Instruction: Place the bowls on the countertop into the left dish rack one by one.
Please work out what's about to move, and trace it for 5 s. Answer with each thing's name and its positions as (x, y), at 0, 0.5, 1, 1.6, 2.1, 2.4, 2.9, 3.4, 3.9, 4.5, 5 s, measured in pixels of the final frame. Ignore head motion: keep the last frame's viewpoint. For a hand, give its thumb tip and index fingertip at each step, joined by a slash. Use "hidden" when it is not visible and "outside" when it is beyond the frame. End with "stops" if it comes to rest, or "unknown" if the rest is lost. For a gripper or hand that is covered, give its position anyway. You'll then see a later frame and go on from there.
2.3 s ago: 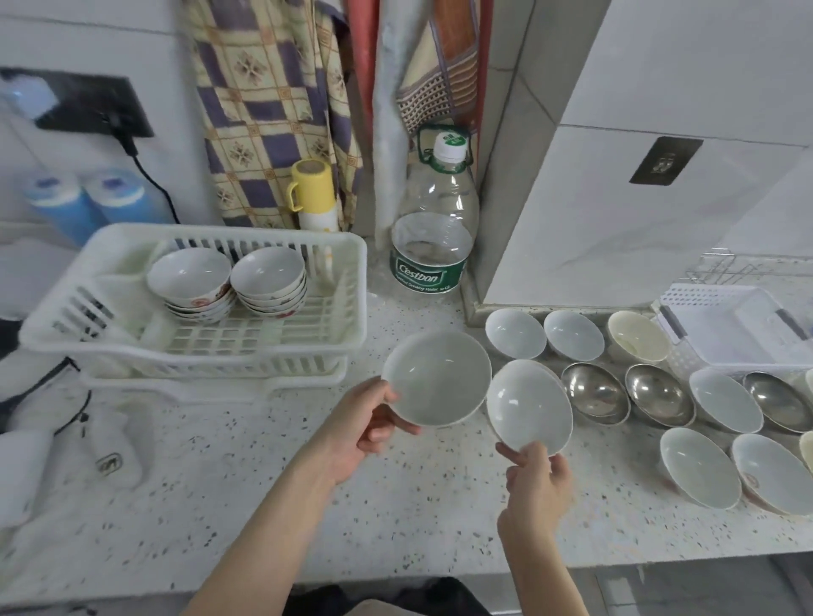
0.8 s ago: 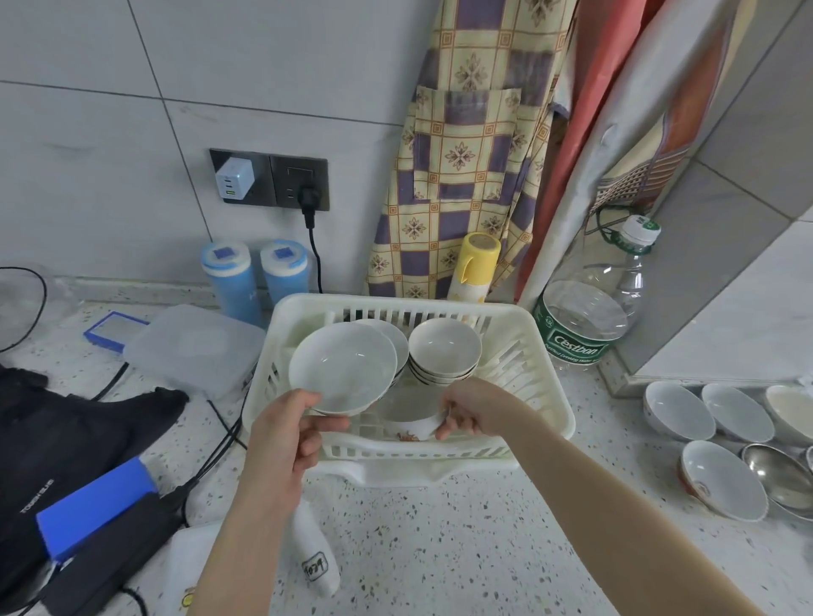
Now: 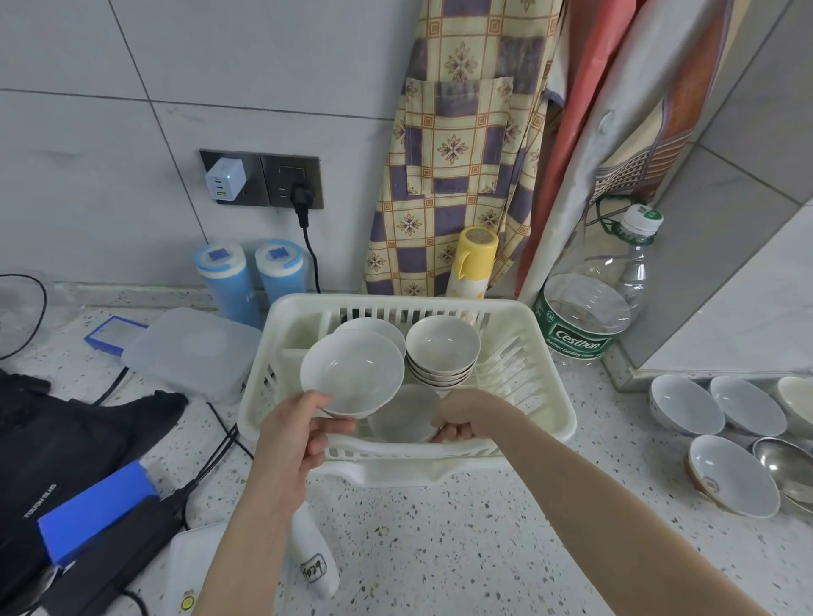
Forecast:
white ceramic bowl with floral pattern: (352, 373) (386, 373) (403, 387) (414, 407) (409, 410) stops
white ceramic bowl with floral pattern: (405, 415) (411, 421) (417, 430) hidden hidden hidden hidden hidden hidden hidden hidden
white bowl with red emblem: (733, 476) (733, 476) (733, 476) (733, 476) (733, 476) (733, 476) (733, 476) (733, 476) (737, 475) (690, 433) (614, 405)
left hand: (325, 397)/(333, 390) (356, 392)/(363, 388) (371, 390)/(376, 404) (383, 392)/(383, 403) (373, 412)/(368, 424) (375, 418)/(369, 430) (373, 386)/(362, 413) (613, 422)/(611, 452) (721, 487)/(706, 484) (661, 452)/(663, 437) (586, 427)/(589, 422)
right hand: (441, 424)/(437, 429) (448, 425)/(438, 430) (443, 381)/(443, 403) (460, 407)/(463, 418) (458, 415)/(456, 426) (463, 421)/(462, 426) (457, 387)/(454, 402) (696, 456)/(677, 459) outside (730, 449)/(714, 458) (710, 447)/(698, 436)

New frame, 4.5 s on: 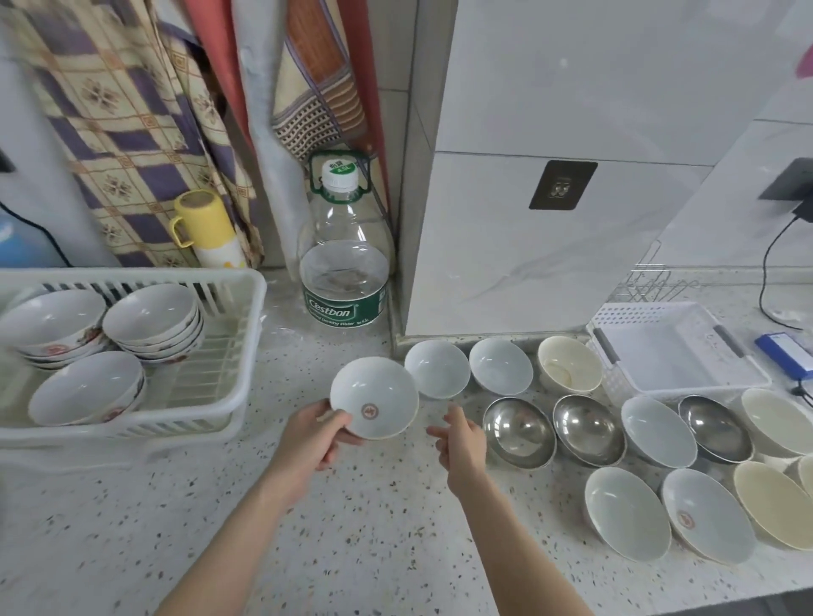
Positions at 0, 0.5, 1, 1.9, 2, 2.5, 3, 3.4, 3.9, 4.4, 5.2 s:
white bowl with red emblem: (373, 398) (258, 373) outside outside outside (22, 352) (54, 370) (66, 378) (75, 380) (81, 380) (68, 378)
white ceramic bowl: (437, 368) (432, 373) (168, 336) (9, 392) (18, 394) outside outside hidden hidden hidden hidden
left hand: (346, 418)/(355, 403) (226, 398)/(243, 393) outside outside outside outside/(10, 369) (25, 374)/(27, 359) (38, 384)/(44, 368) (46, 384)/(43, 387) (45, 386)/(44, 401) (34, 346)/(32, 340)
right hand: (448, 410)/(436, 420) (432, 409)/(440, 399) (208, 371)/(221, 338) (102, 388)/(104, 381) (105, 398)/(115, 388) (97, 348)/(90, 376) (113, 379)/(95, 397) (112, 381)/(99, 395) (133, 368)/(141, 384) (126, 371)/(137, 397) (206, 370)/(187, 365)

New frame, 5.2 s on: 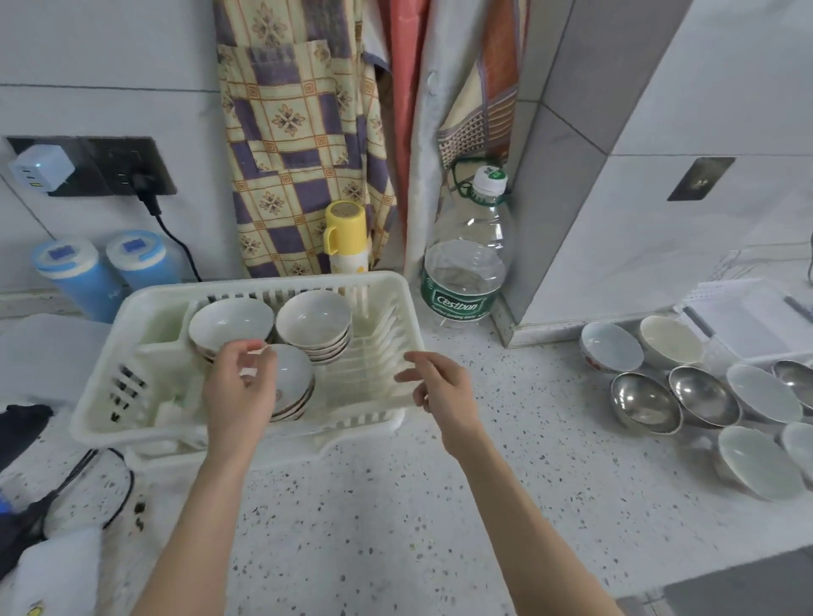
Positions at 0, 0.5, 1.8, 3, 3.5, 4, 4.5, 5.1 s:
pale greenish-white bowl: (760, 462) (760, 462) (751, 467) (304, 346) (265, 322) (274, 325) (288, 325) (310, 326)
white bowl with red emblem: (800, 448) (800, 448) outside (398, 343) (368, 356) (355, 379) stops
left hand: (268, 349)/(265, 343) (599, 412)/(604, 422) (715, 484)/(710, 475) (266, 382)/(286, 368) (241, 355)/(253, 353) (246, 356)/(257, 349) (257, 353)/(270, 347) (280, 351)/(291, 345)
right hand: (416, 360)/(402, 357) (696, 378)/(683, 380) outside (425, 342)/(428, 322) (405, 335)/(409, 345) (389, 358)/(377, 352) (395, 359)/(390, 360) (386, 392)/(384, 362)

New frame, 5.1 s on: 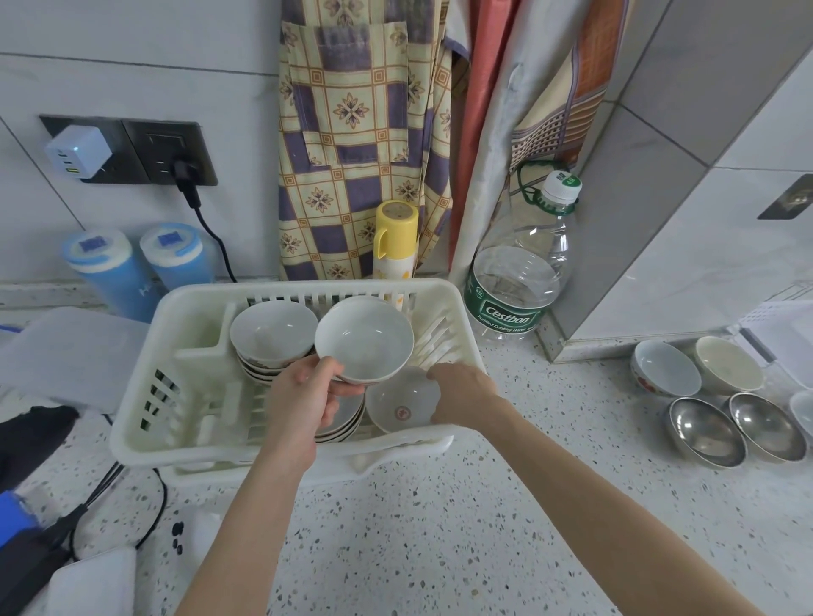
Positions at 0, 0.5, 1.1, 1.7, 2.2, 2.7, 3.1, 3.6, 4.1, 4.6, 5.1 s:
pale greenish-white bowl: (365, 339) (400, 367) (414, 381) (406, 389) (399, 391) stops
white bowl with red emblem: (403, 400) (410, 418) hidden hidden hidden hidden hidden hidden hidden hidden hidden
white ceramic bowl: (666, 370) (666, 370) (666, 370) (666, 370) (666, 370) (666, 370) (666, 370) (649, 358) (677, 358) (625, 341) (425, 341)
pale bluish-white bowl: (803, 411) (803, 411) (803, 411) (803, 411) (803, 411) (803, 411) (803, 411) outside outside (726, 374) (519, 352)
left hand: (336, 367)/(347, 360) (366, 384)/(377, 394) (390, 398)/(383, 385) (394, 401)/(386, 378) (554, 369)/(559, 374) (654, 392)/(654, 400) (648, 382)/(650, 397) (629, 381)/(640, 386) (654, 383)/(665, 385) (587, 373)/(602, 380) (390, 385)/(403, 389)
right hand: (438, 411)/(434, 377) (447, 357)/(439, 365) (461, 385)/(462, 387) (446, 394)/(448, 380) (585, 388)/(576, 400) (785, 433)/(789, 446) outside outside outside (762, 417)/(742, 412) (562, 387)/(543, 375)

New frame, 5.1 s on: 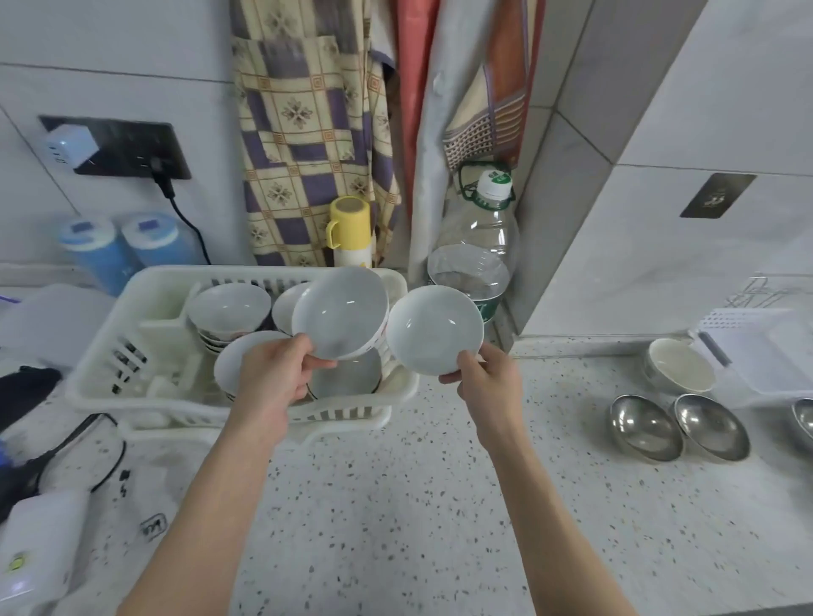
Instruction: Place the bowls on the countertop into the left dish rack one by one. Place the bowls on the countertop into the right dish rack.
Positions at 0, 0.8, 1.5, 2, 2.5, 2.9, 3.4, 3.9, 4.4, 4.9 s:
white ceramic bowl: (339, 312) (262, 309) (276, 312) (289, 309) (316, 335) (340, 354) (343, 362) (344, 361) (344, 361) hidden
pale bluish-white bowl: (434, 330) (342, 360) (340, 367) (338, 368) (348, 379) hidden hidden hidden hidden hidden
left hand: (306, 350)/(316, 355) (235, 345)/(239, 350) (248, 348)/(256, 350) (259, 343)/(270, 344) (279, 348)/(288, 366) (308, 359)/(301, 384) (314, 365)/(307, 365) (323, 358)/(324, 339) (525, 432)/(531, 428) (761, 508)/(758, 511)
right hand: (463, 360)/(449, 350) (374, 357)/(378, 359) (382, 369)/(382, 368) (389, 375)/(384, 378) (395, 341)/(395, 375) (377, 356)/(383, 346) (386, 372)/(386, 354) (405, 380)/(398, 366) (619, 484)/(602, 466) outside

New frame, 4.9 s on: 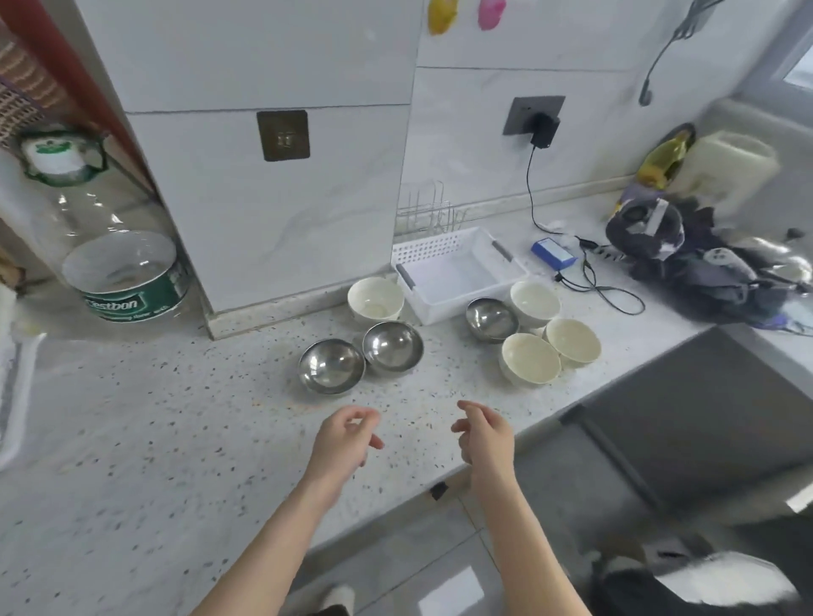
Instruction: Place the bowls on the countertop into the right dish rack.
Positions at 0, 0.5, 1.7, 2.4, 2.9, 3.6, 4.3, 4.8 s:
cream ribbed bowl: (530, 359) (530, 359) (520, 312) (406, 268) (415, 269) (424, 258) stops
cream ribbed bowl: (573, 342) (573, 342) (591, 310) (449, 257) (429, 258) (429, 270) (429, 281) (429, 281)
left hand: (375, 408)/(377, 411) (475, 365)/(467, 369) (510, 327)/(513, 325) (399, 283)/(402, 286) (404, 282)/(411, 283) (416, 260)/(421, 267) (356, 287)/(354, 290) (351, 307)/(338, 310)
right hand: (466, 409)/(454, 403) (545, 349)/(535, 341) (611, 326)/(599, 330) (471, 265)/(463, 269) (454, 272)/(446, 275) (449, 249)/(441, 250) (447, 259)/(441, 256) (442, 263)/(442, 274)

